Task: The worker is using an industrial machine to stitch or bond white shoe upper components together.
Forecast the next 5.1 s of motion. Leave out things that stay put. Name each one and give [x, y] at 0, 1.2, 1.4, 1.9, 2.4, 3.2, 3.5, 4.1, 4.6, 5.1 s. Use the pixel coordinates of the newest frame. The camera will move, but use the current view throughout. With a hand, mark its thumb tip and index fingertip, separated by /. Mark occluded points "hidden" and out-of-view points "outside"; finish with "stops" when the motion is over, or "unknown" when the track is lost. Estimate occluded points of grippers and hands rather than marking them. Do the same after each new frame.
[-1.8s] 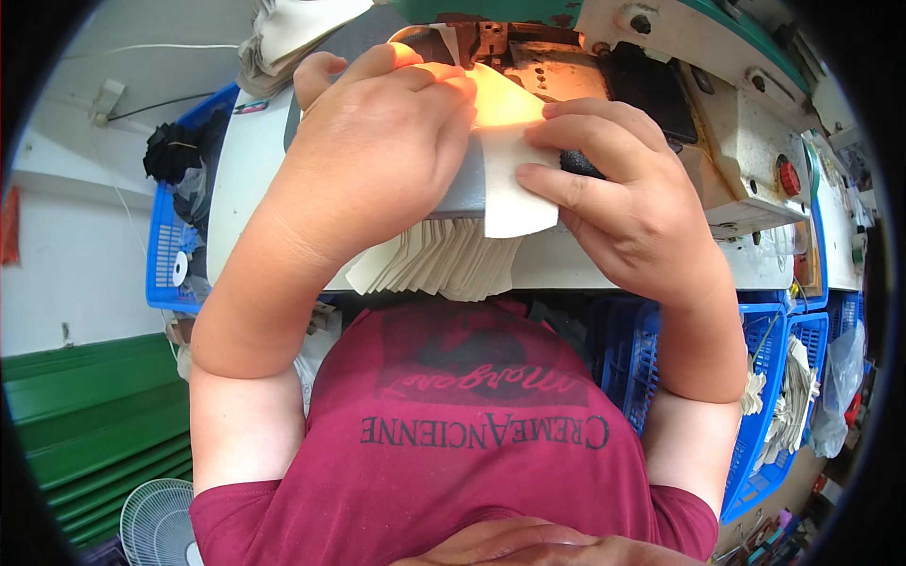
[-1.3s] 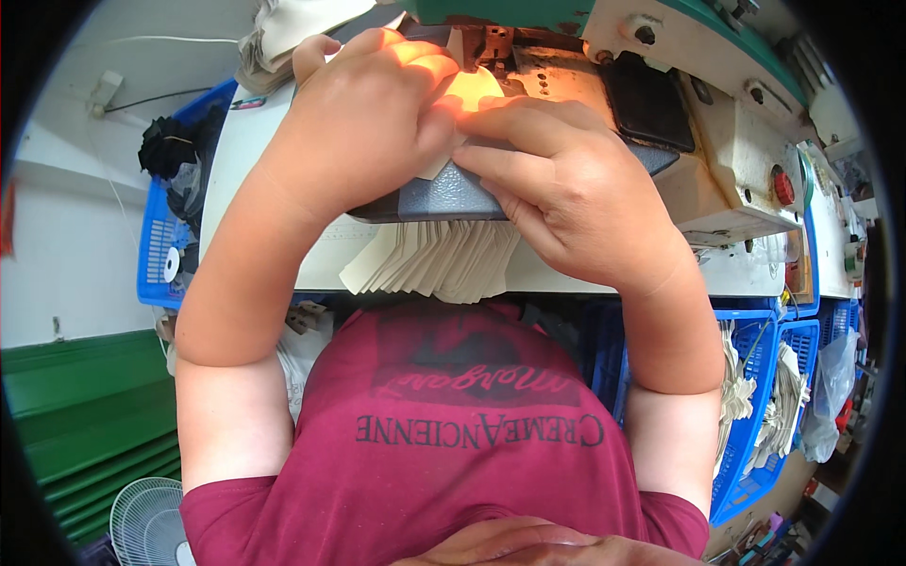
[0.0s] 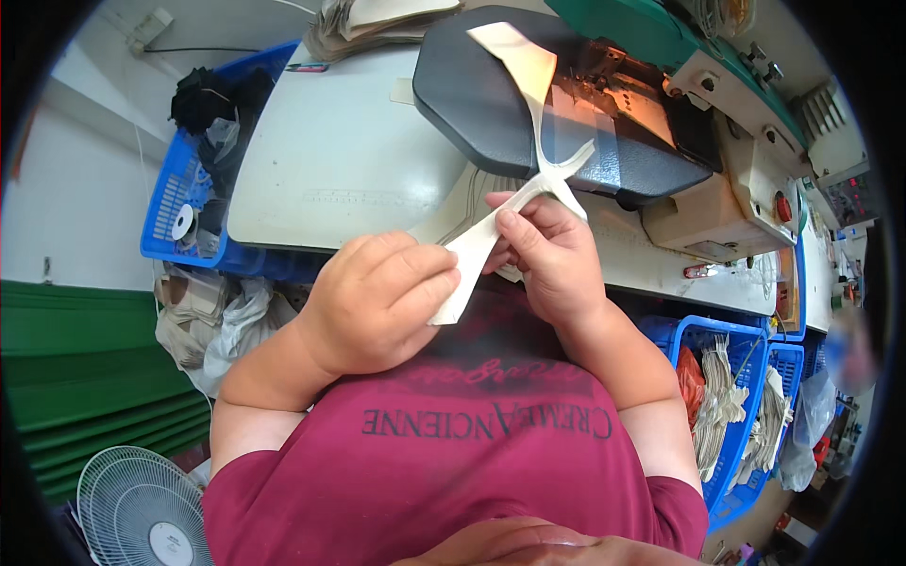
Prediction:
white X-shaped shoe upper piece: [546, 177] [311, 198] [330, 159] [318, 126] [315, 123] [368, 110] stops
white X-shaped shoe upper piece: hidden hidden hidden hidden hidden hidden [440, 219] [376, 122] [533, 264] [582, 211]
left hand: [427, 302]/[454, 273] [218, 175]/[200, 137] [241, 154]/[225, 134] [250, 180]/[238, 162] [287, 195]/[287, 181] [474, 219]/[469, 184] [460, 209]/[457, 190] [354, 103]/[347, 98] [403, 224]/[421, 207] [541, 90]/[539, 81]
right hand: [503, 215]/[482, 198] [386, 234]/[375, 236] [361, 170]/[363, 171] [362, 195]/[369, 154] [379, 209]/[376, 172] [500, 256]/[492, 233] [502, 257]/[492, 232] [481, 249]/[463, 207] [523, 285]/[507, 152] [597, 211]/[586, 173]

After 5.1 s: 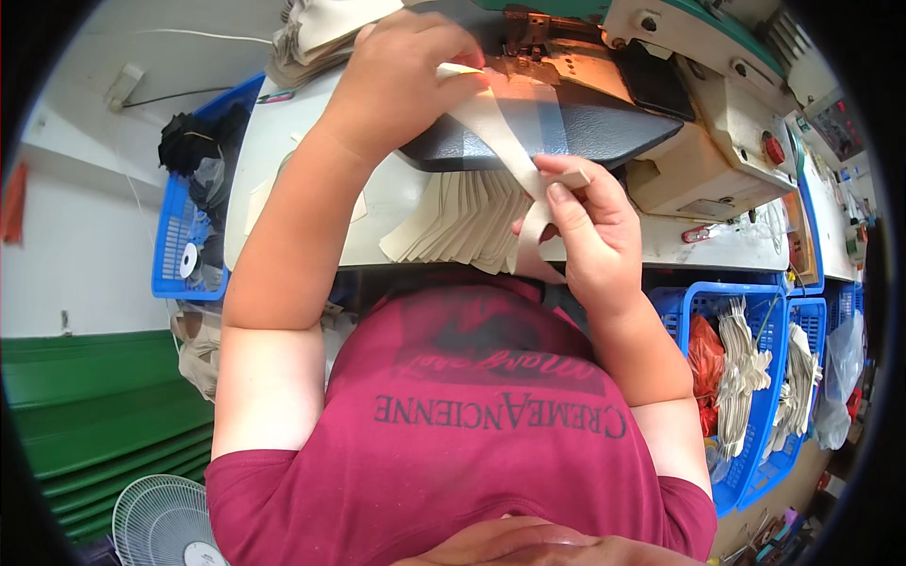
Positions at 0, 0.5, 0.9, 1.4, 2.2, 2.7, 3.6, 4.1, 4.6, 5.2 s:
white X-shaped shoe upper piece: [542, 191] [581, 177] [597, 156] [602, 150] [589, 137] [565, 94] [523, 69] [529, 61] stops
left hand: [478, 75]/[475, 66] [502, 94]/[503, 75] [510, 90]/[505, 68] [519, 92]/[510, 66] [515, 86]/[496, 60] [490, 70]/[502, 60] [496, 70]/[508, 65] [486, 75]/[503, 63] [467, 70]/[500, 62] [470, 66]/[508, 66]
right hand: [556, 188]/[539, 150] [608, 190]/[592, 153] [625, 146]/[611, 125] [625, 142]/[620, 119] [619, 130]/[614, 109] [604, 100]/[588, 79] [572, 81]/[575, 86] [567, 81]/[570, 82] [567, 86]/[573, 87] [566, 83]/[571, 89]

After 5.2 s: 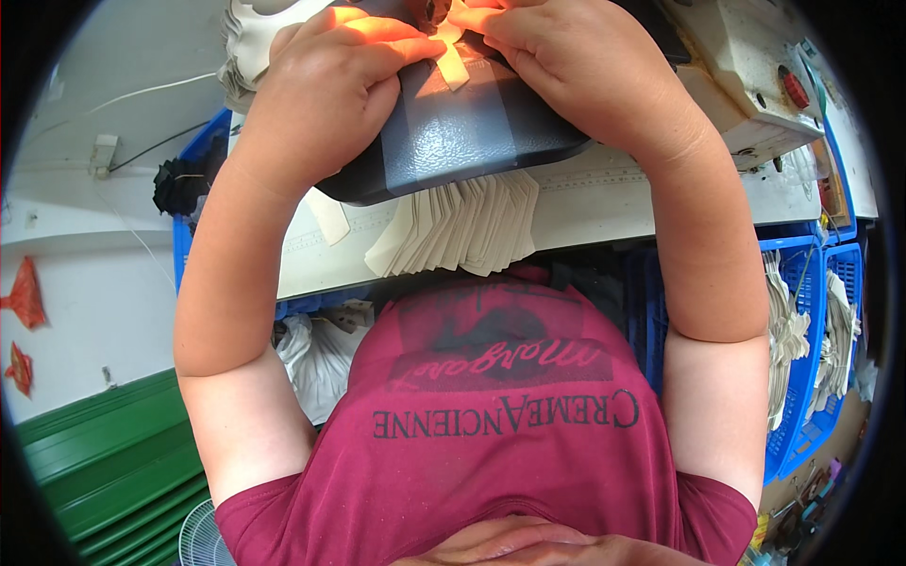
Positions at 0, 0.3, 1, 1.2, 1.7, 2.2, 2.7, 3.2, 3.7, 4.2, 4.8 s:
white X-shaped shoe upper piece: [447, 35] [447, 34] [441, 33] [441, 31] [432, 32] [445, 35] [426, 21] [408, 9] [358, 109] [370, 124] [373, 151]
left hand: [382, 65]/[431, 47] [381, 65]/[426, 46] [382, 63]/[415, 43] [419, 76]/[425, 57] [398, 61]/[404, 38] [417, 73]/[425, 45] [407, 67]/[424, 43] [368, 49]/[380, 24] [353, 176]/[361, 140] [371, 195]/[380, 162] [350, 196]/[381, 170]
right hand: [500, 50]/[514, 54] [498, 49]/[512, 55] [497, 41]/[503, 39] [504, 43]/[505, 39] [502, 52]/[504, 55] [516, 49]/[498, 51] [516, 52]/[497, 51] [515, 50]/[496, 46] [535, 56]/[483, 45] [483, 121]/[445, 126] [495, 258]/[469, 224]

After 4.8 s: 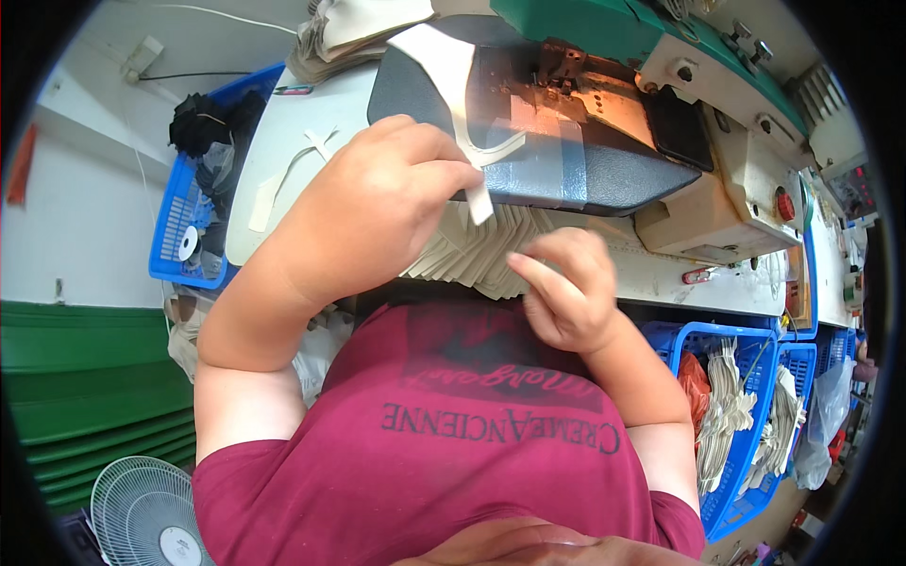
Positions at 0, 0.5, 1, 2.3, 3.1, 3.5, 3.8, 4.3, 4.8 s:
white X-shaped shoe upper piece: [471, 156] [490, 164] [496, 151] [546, 111] [557, 107] [558, 102] [548, 94] [542, 85] [533, 84]
left hand: [433, 185]/[474, 174] [475, 171]/[493, 163] [480, 143]/[494, 133] [518, 115]/[530, 102] [529, 120]/[536, 104] [528, 116]/[527, 110] [523, 117]/[521, 108] [513, 102]/[514, 81] [491, 105]/[505, 84]
right hand: [522, 279]/[516, 243] [493, 291]/[489, 281] [623, 263]/[628, 243] [692, 164]/[696, 136] [703, 162]/[707, 134] [702, 157]/[703, 129] [690, 144]/[691, 118] [675, 132]/[683, 116] unknown

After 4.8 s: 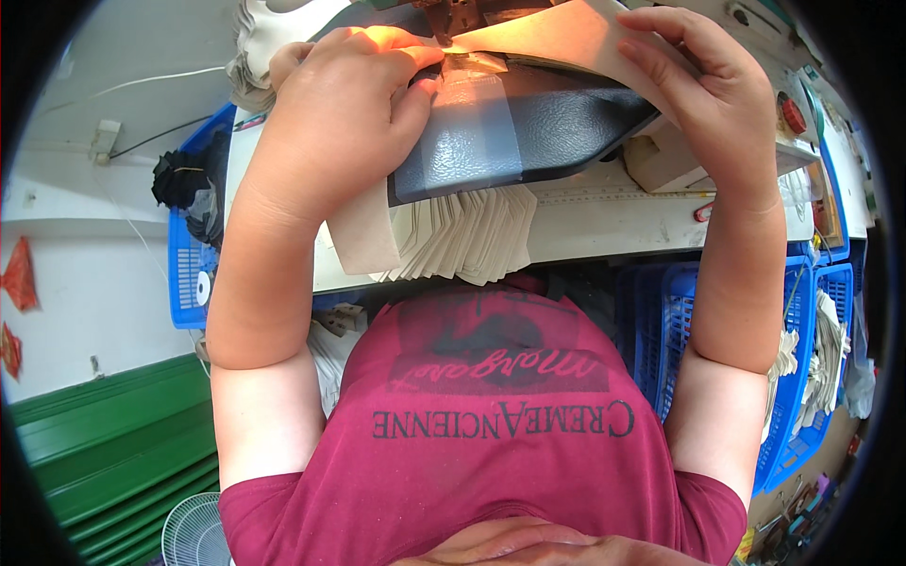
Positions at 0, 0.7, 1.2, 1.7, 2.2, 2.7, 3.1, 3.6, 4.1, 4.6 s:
white X-shaped shoe upper piece: [450, 47] [457, 49] [479, 51] [519, 78] [482, 90] [448, 69] [419, 29] [356, 54] [513, 167] [477, 266]
left hand: [407, 87]/[421, 57] [404, 81]/[430, 61] [393, 75]/[430, 59] [395, 72]/[432, 58] [380, 71]/[416, 54] [415, 77]/[406, 67] [414, 45]/[408, 35] [372, 119]/[360, 87] [446, 381]/[460, 339] [391, 270]/[425, 195]

